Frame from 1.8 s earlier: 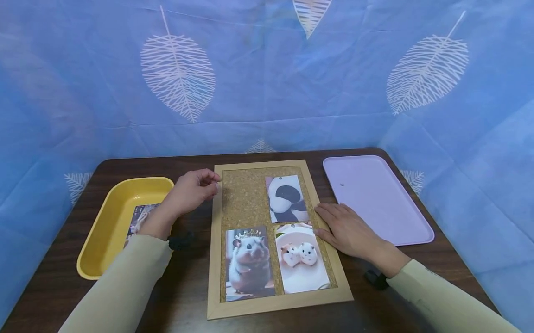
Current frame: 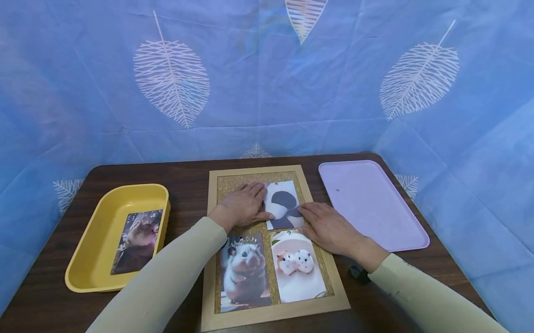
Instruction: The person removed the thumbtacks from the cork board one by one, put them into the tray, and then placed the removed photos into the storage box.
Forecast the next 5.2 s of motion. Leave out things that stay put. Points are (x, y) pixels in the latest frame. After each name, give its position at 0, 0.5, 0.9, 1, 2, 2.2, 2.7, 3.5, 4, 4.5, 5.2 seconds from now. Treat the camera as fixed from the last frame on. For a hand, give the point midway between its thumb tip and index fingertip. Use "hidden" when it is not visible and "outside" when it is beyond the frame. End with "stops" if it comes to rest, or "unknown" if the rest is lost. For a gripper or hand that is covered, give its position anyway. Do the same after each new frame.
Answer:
right hand: (306, 219) (309, 208) (300, 182) (297, 179) (282, 179) (281, 180) stops

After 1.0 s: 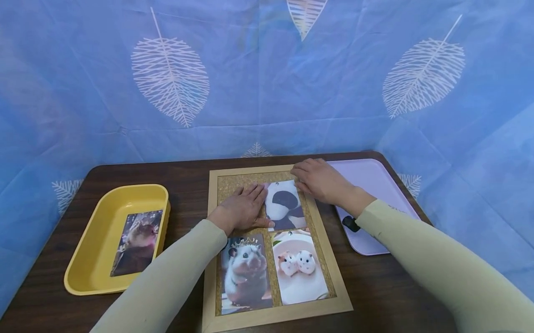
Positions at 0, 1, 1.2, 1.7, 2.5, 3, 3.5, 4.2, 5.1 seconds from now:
right hand: (299, 178) (283, 178) stops

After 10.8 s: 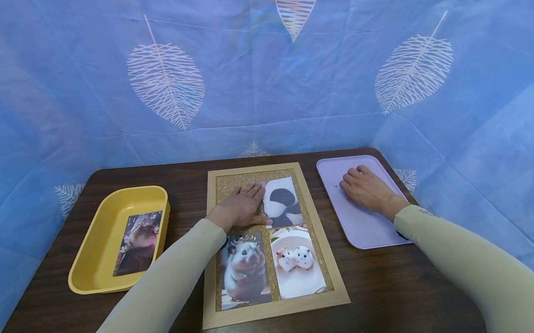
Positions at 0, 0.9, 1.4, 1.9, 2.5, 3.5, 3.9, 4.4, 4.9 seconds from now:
black-and-white panda photo: (282, 202) (282, 202) (282, 202) (282, 202) (282, 202) (284, 201) (284, 201) (279, 197) (272, 195)
left hand: (275, 204) (276, 200) (267, 185) (260, 173) (252, 159) (267, 161) (276, 175) (276, 179) (270, 176)
right hand: (354, 188) (343, 185) (326, 188) (307, 200) (303, 208) (302, 209) (303, 209) (304, 209) (307, 210)

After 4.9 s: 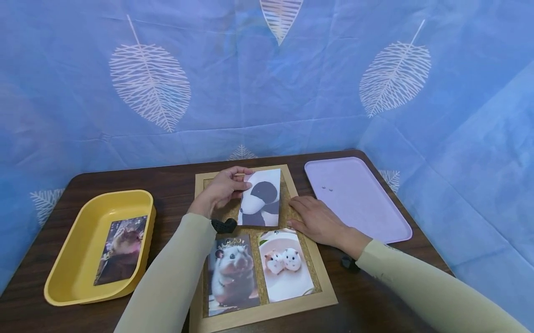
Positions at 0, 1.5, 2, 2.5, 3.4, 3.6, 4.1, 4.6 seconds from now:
black-and-white panda photo: (260, 197) (226, 193) (204, 196) (177, 199) (105, 222) (98, 229) (102, 238) (109, 241)
left hand: (258, 179) (220, 172) (201, 172) (173, 176) (103, 196) (97, 201) (103, 211) (110, 213)
right hand: (295, 211) (304, 224) stops

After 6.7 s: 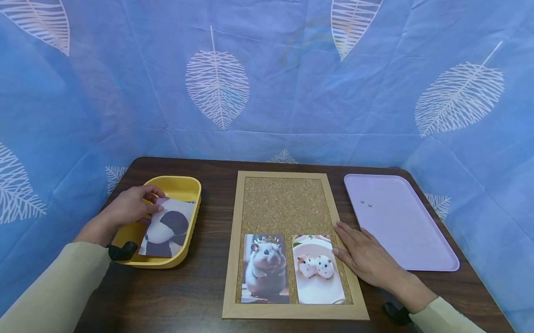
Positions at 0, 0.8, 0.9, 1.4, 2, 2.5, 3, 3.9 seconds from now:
left hand: (170, 206) (162, 199) (162, 197) (182, 194) (235, 225) (260, 257) (264, 267) (264, 270)

